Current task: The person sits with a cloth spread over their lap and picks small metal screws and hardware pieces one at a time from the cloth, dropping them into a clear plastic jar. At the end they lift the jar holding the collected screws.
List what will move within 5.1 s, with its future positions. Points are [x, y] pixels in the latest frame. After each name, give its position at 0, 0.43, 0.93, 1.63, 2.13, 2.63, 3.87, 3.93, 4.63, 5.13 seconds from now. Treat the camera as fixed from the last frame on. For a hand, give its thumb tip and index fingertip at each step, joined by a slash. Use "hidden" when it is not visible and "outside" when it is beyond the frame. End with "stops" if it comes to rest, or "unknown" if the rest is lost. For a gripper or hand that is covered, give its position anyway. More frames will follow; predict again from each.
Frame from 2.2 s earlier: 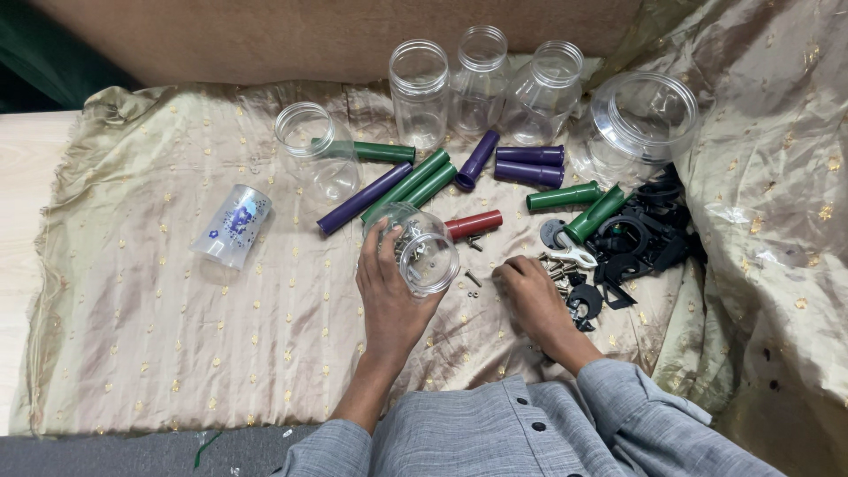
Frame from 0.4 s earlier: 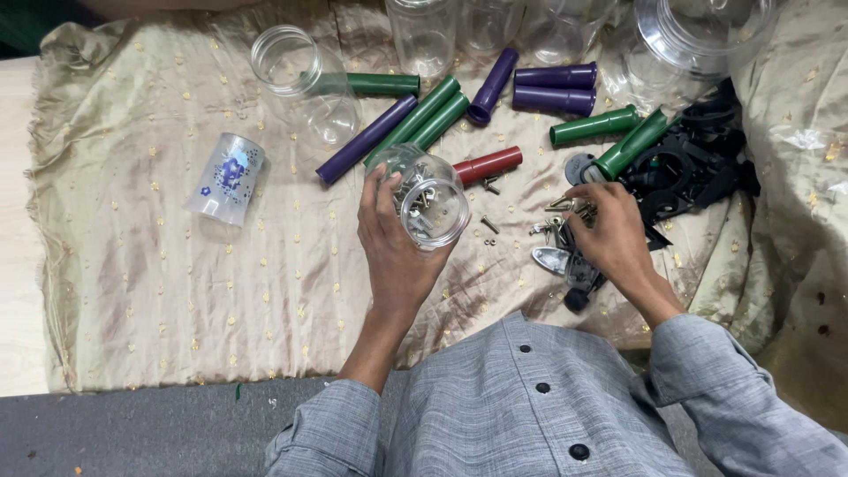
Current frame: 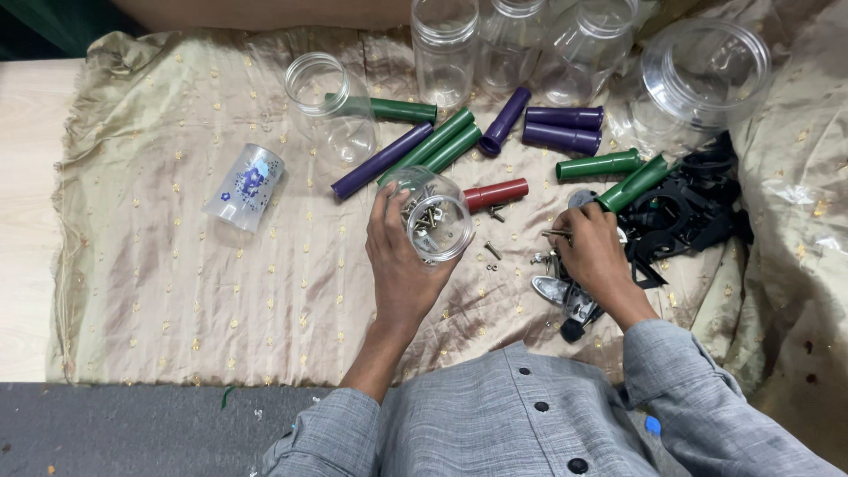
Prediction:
few metal screws: [558, 233] [586, 235] [500, 244] hidden hidden hidden hidden hidden hidden hidden
few metal screws: hidden hidden hidden [550, 243] [559, 217] [512, 249] hidden hidden hidden hidden
right hand: [552, 242]/[560, 228] [594, 216]/[576, 211] [526, 197]/[465, 222] [548, 252]/[552, 235] [570, 214]/[556, 204] [523, 231]/[489, 226] [537, 259]/[543, 250] [535, 258]/[544, 251] [547, 251]/[552, 243] [556, 241]/[561, 232]

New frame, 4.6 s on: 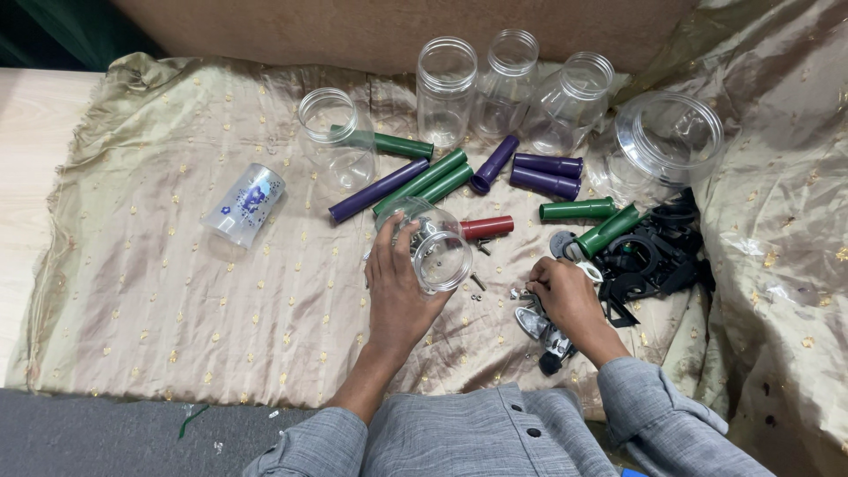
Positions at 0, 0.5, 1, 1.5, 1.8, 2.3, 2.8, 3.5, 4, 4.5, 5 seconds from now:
metal bolt: hidden hidden hidden [548, 265] [526, 248] [479, 254] hidden hidden hidden hidden hidden
few metal screws: hidden hidden hidden hidden hidden hidden hidden hidden [548, 269] [566, 269] [549, 280]
right hand: [532, 286]/[537, 279] [541, 277]/[546, 269] [551, 276]/[554, 266] [550, 265]/[545, 250] [544, 233]/[512, 224] [517, 210]/[454, 242] [521, 283]/[525, 262] [537, 286]/[531, 276] [540, 277]/[540, 264] [553, 280]/[550, 265] [546, 283]/[543, 275]

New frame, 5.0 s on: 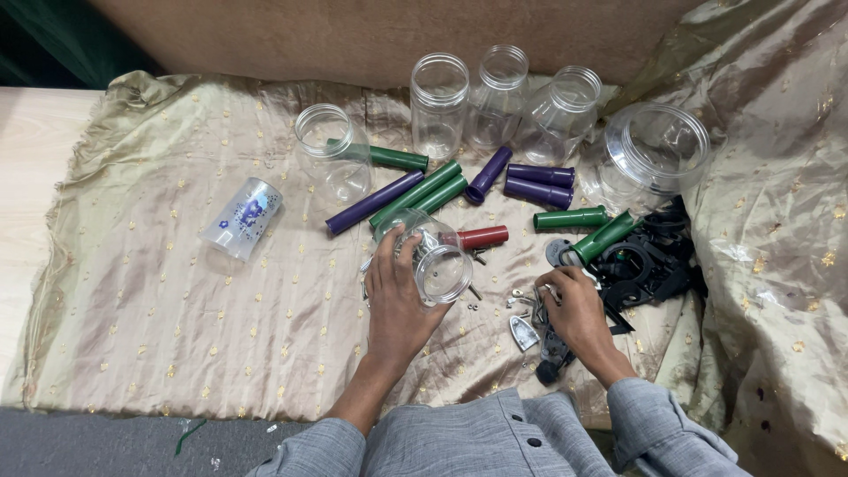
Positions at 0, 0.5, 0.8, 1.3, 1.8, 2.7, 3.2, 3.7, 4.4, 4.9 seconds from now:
few metal screws: [547, 290] [542, 287] [540, 287] [546, 284] [560, 272] hidden hidden hidden hidden hidden
flat metal bracket with screws: hidden hidden hidden hidden hidden hidden hidden hidden [573, 318] [477, 274]
right hand: [545, 293]/[541, 285] [542, 299]/[542, 276] [539, 300]/[539, 272] [540, 294]/[543, 269] [568, 274]/[566, 262] [522, 234]/[464, 258] [524, 309]/[525, 288] [534, 296]/[535, 289] [595, 299]/[566, 295] [553, 232]/[483, 250]

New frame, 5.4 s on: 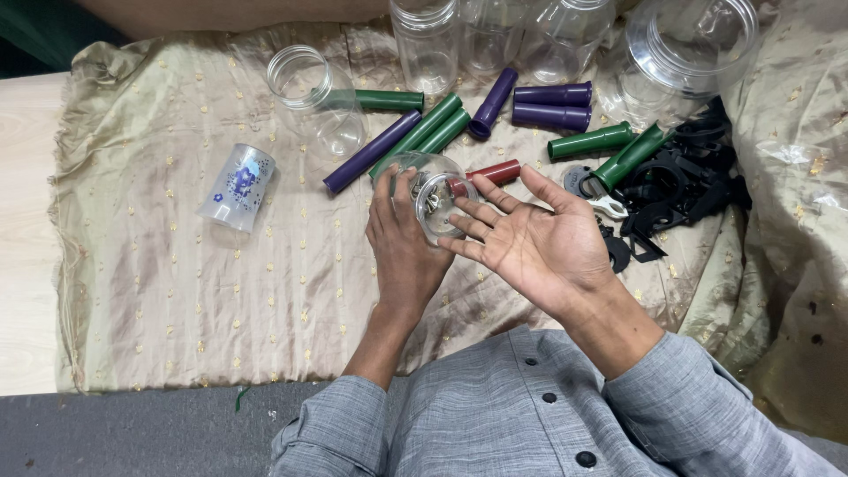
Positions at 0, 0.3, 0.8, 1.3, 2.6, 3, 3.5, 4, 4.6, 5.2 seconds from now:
few metal screws: hidden hidden [569, 233] [571, 226] [564, 228] [561, 234] [571, 219] [540, 221] hidden hidden
left hand: [451, 229]/[409, 169] [468, 225]/[402, 171] [466, 230]/[408, 170] [463, 236]/[409, 175] [461, 238]/[407, 176] stops
right hand: [525, 167]/[470, 174] [554, 222]/[556, 212] [567, 242]/[575, 221] [573, 234]/[579, 215] [552, 235]/[559, 214] [564, 241]/[567, 233] [579, 239]/[577, 222] [558, 206]/[517, 188] [528, 198]/[481, 214] [573, 234]/[575, 219]

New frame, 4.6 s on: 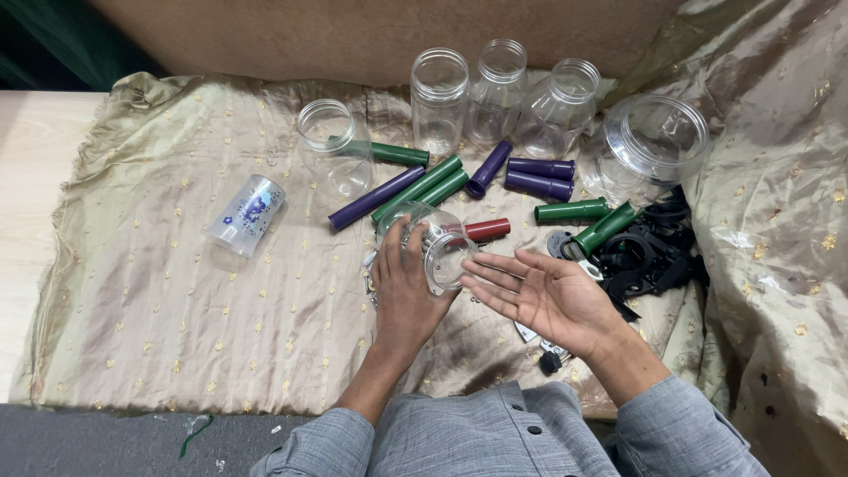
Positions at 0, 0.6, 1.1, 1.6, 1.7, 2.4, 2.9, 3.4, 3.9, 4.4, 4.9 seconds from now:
metal screw: hidden hidden [552, 276] [505, 265] [483, 256] hidden hidden hidden hidden hidden hidden
thin metal screw: hidden hidden hidden hidden hidden hidden [538, 286] [563, 277] [520, 236] [506, 231] hidden
right hand: [526, 252]/[481, 262] [560, 292]/[562, 278] [566, 279]/[557, 272] [547, 226]/[484, 243] [540, 219]/[475, 243] [548, 302]/[546, 278] [547, 289]/[547, 280] [564, 267]/[555, 274] [538, 228]/[504, 226] [518, 240]/[497, 221] [511, 258]/[483, 249]

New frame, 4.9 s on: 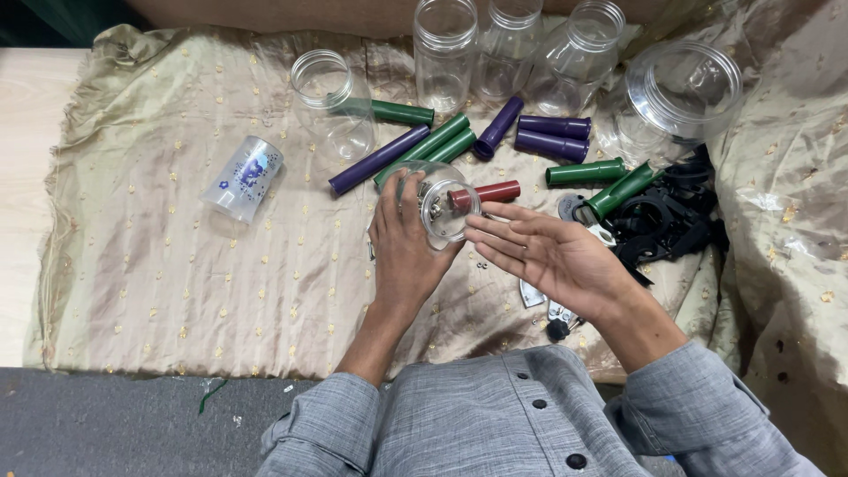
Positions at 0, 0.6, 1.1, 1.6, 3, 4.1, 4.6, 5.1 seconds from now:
clear plastic jar: [433, 205] [437, 206] [439, 209] [435, 207] [436, 206] [439, 210] [443, 209] [458, 210]
dark metal screw: hidden [575, 244] [596, 240] [492, 226] hidden hidden hidden hidden
left hand: [466, 238]/[417, 172] [471, 236]/[417, 174] [467, 246]/[425, 178] [468, 244]/[424, 175] [468, 246]/[424, 178] [470, 248]/[428, 179] [470, 253]/[433, 176] [485, 258]/[468, 183]
right hand: [519, 223]/[490, 215] [581, 253]/[582, 243] [578, 243]/[582, 228] [549, 181]/[482, 208] [563, 274]/[564, 259] [582, 252]/[565, 235] [565, 272]/[569, 247] [556, 259]/[560, 248]

